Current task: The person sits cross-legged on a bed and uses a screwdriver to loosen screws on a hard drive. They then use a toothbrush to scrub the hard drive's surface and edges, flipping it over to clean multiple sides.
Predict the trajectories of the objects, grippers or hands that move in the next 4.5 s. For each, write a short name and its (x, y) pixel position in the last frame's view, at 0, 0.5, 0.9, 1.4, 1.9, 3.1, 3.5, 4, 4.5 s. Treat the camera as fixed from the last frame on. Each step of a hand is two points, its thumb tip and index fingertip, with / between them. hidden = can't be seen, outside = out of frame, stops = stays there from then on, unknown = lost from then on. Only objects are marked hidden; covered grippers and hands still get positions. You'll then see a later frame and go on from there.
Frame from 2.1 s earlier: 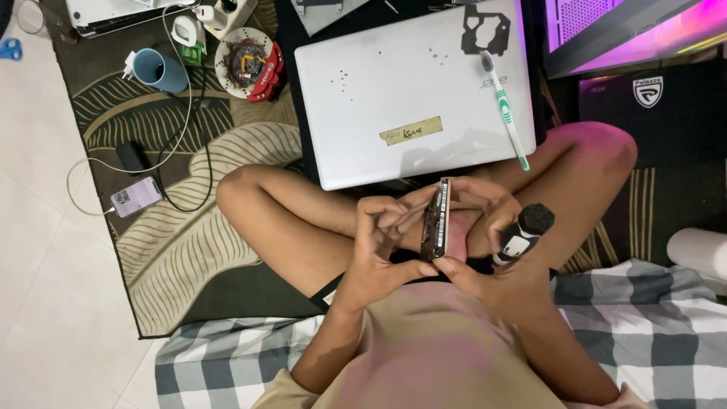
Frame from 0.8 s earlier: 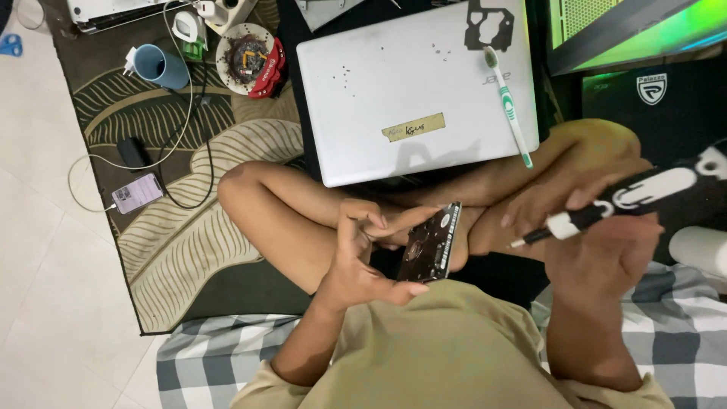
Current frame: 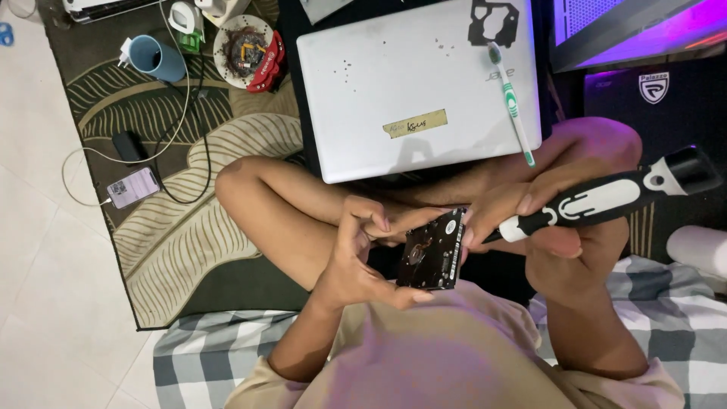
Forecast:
2.5-inch hard drive: (433, 250) (434, 259) (426, 248) (425, 222) (425, 221) (419, 246) stops
black and white screwdriver: (596, 202) (593, 215) (559, 175) (509, 203) (500, 211) (504, 220) (548, 205) (530, 211) (516, 224)
left hand: (433, 297)/(381, 234) (430, 306)/(381, 240) (427, 284)/(380, 227) (420, 269)/(365, 219) (435, 266)/(378, 212) (429, 292)/(407, 188) (437, 277)/(432, 199) (434, 279)/(434, 207) (434, 274)/(430, 200)
right hand: (573, 244)/(528, 206) (573, 252)/(512, 222) (541, 216)/(496, 196) (420, 260)/(472, 225) (426, 247)/(469, 225) (502, 206)/(498, 194) (520, 226)/(533, 187) (502, 238)/(484, 214) (469, 241)/(471, 223)

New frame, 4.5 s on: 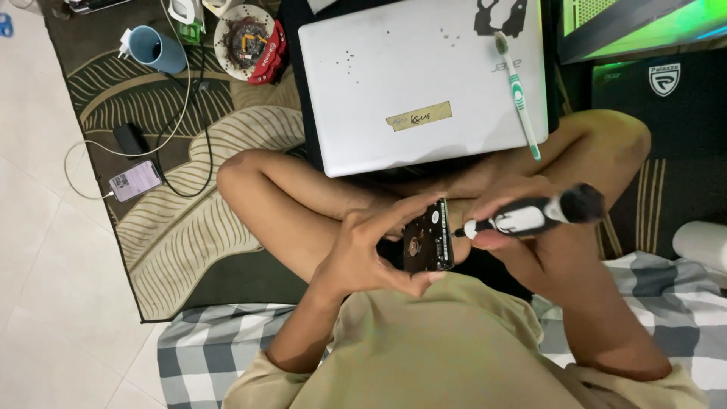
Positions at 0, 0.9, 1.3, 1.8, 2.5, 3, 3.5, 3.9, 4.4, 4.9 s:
2.5-inch hard drive: (427, 239) (433, 206) (437, 207) (443, 223) (441, 221) (441, 219) (444, 229) (444, 225) (448, 236) (449, 234)
black and white screwdriver: (525, 218) (491, 283) (473, 292) (558, 270) (527, 283) (544, 260) (588, 238) (572, 254) (595, 236) (595, 242)
small metal screwdriver bit: (452, 233) hidden hidden hidden hidden hidden (477, 223) (476, 221) (483, 227) (483, 227)
left hand: (440, 269)/(436, 194) (460, 233)/(423, 161) (458, 237)/(436, 168) (460, 242)/(454, 182) (460, 248)/(453, 185) (454, 235)/(459, 182) (459, 248)/(452, 187) (464, 248)/(456, 187) (462, 250)/(459, 195) (466, 253)/(460, 195)
right hand: (476, 235)/(478, 217) (449, 258)/(479, 236) (442, 271)/(466, 236) (508, 256)/(525, 230) (483, 260)/(505, 240) (472, 257)/(488, 230) (536, 242)/(526, 222) (515, 252)/(533, 227) (542, 238)/(536, 218) (539, 242)/(536, 222)

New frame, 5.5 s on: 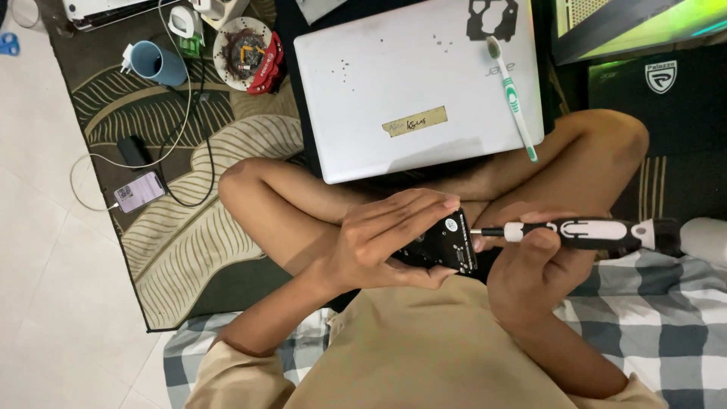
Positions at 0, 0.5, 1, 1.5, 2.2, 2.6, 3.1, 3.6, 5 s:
2.5-inch hard drive: (443, 242) (439, 232) (443, 241) (444, 241) (433, 282) (423, 234) (436, 236) (460, 242) (400, 174)
black and white screwdriver: (586, 233) (553, 274) (585, 224) (645, 256) (635, 238) (579, 207) (507, 280) (521, 296) (629, 297)
small metal screwdriver bit: (476, 231) (477, 230) (477, 230) (508, 229) (500, 254) hidden hidden hidden hidden
left hand: (463, 258)/(459, 206) (463, 252)/(448, 195) (459, 259)/(449, 205) (461, 277)/(445, 196) (411, 332)/(460, 228) (377, 225)/(440, 208) (443, 242)/(441, 226) (465, 246)/(459, 238) (413, 170)/(416, 145)
right hand: (550, 234)/(523, 220) (513, 258)/(526, 235) (553, 227)/(536, 217) (608, 246)/(600, 247) (638, 253)/(555, 236) (537, 206)/(523, 198) (457, 220)/(453, 222) (466, 231)/(475, 230) (563, 226)/(543, 223)

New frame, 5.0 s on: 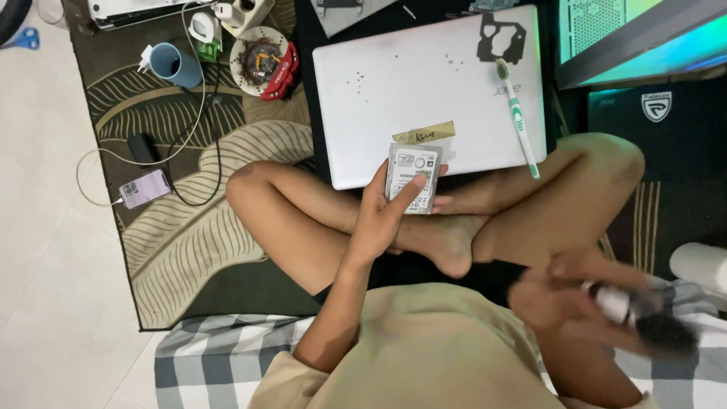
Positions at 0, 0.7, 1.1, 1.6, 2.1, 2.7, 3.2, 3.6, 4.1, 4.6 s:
2.5-inch hard drive: (412, 178) (408, 185) (413, 186) (442, 237) (460, 248) (465, 247) (456, 212) (394, 236) (384, 228) (399, 235)
black and white screwdriver: (625, 309) (461, 177) (461, 163) (532, 158) (558, 202) (580, 206) (524, 159) (494, 201) (419, 242) (437, 245)
left hand: (426, 175)/(428, 152) (422, 179)/(419, 159) (436, 186)/(431, 163) (449, 252)/(456, 223) (468, 276)/(467, 257) (472, 273)/(468, 257) (451, 222)/(443, 190) (396, 248)/(400, 232) (387, 237)/(405, 216) (400, 244)/(409, 238)
right hand: (563, 238)/(544, 235) (472, 201)/(476, 176) (476, 188)/(479, 167) (477, 234)/(468, 192) (484, 241)/(481, 230) (473, 277)/(488, 252) (469, 216)/(464, 203) (483, 240)/(480, 209) (430, 251)/(415, 233) (442, 252)/(437, 244)

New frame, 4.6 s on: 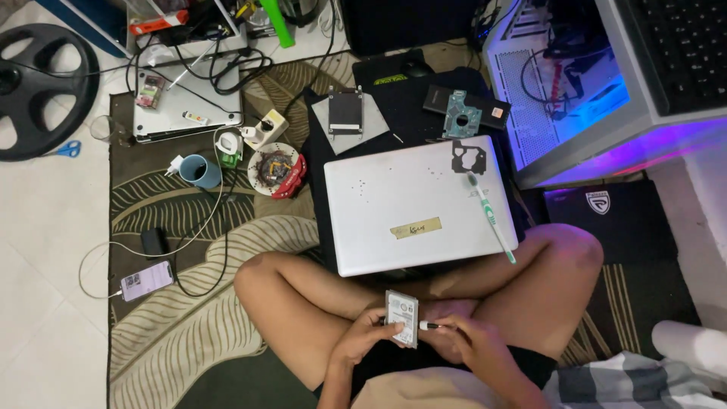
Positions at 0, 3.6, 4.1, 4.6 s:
black and white screwdriver: (437, 326) (417, 295) stops

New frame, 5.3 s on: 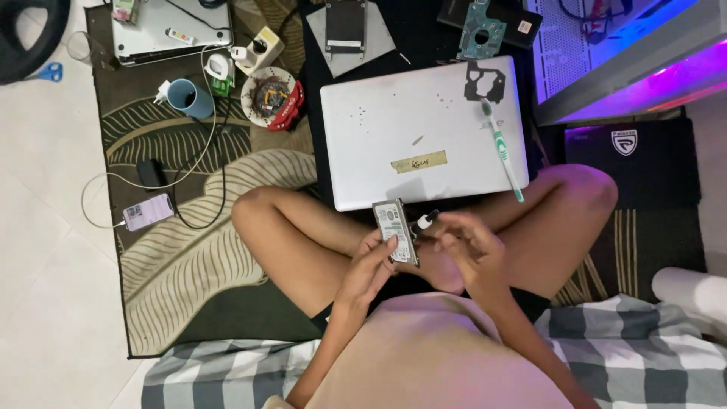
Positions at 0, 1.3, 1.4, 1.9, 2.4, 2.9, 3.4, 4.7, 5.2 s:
2.5-inch hard drive: (395, 232) (397, 247) (397, 246) (398, 239) (399, 241) (396, 239) (399, 248) (400, 243) (405, 255)
black and white screwdriver: (421, 225) (421, 225) (421, 225) (421, 225) (421, 225) (421, 225) (421, 225) (422, 249) (456, 246)
small metal screwdriver bit: (418, 140) (485, 44) (478, 43) (444, 37) (415, 32) (409, 30) (409, 30) hidden hidden
left hand: (396, 237)/(405, 228) (391, 253)/(409, 253) (391, 252)/(407, 252) (391, 245)/(409, 245) (391, 246)/(410, 245) (389, 245)/(408, 246) (394, 255)/(400, 246) (397, 249)/(403, 243) (411, 261)/(411, 257)
right hand: (446, 235)/(442, 215) (494, 37)/(488, 33) (506, 35)/(509, 27) (468, 39)/(466, 37) (409, 32)/(405, 16) (400, 58)/(406, 54) (443, 174)/(442, 174) (442, 250)/(436, 241) (475, 265)/(469, 251)

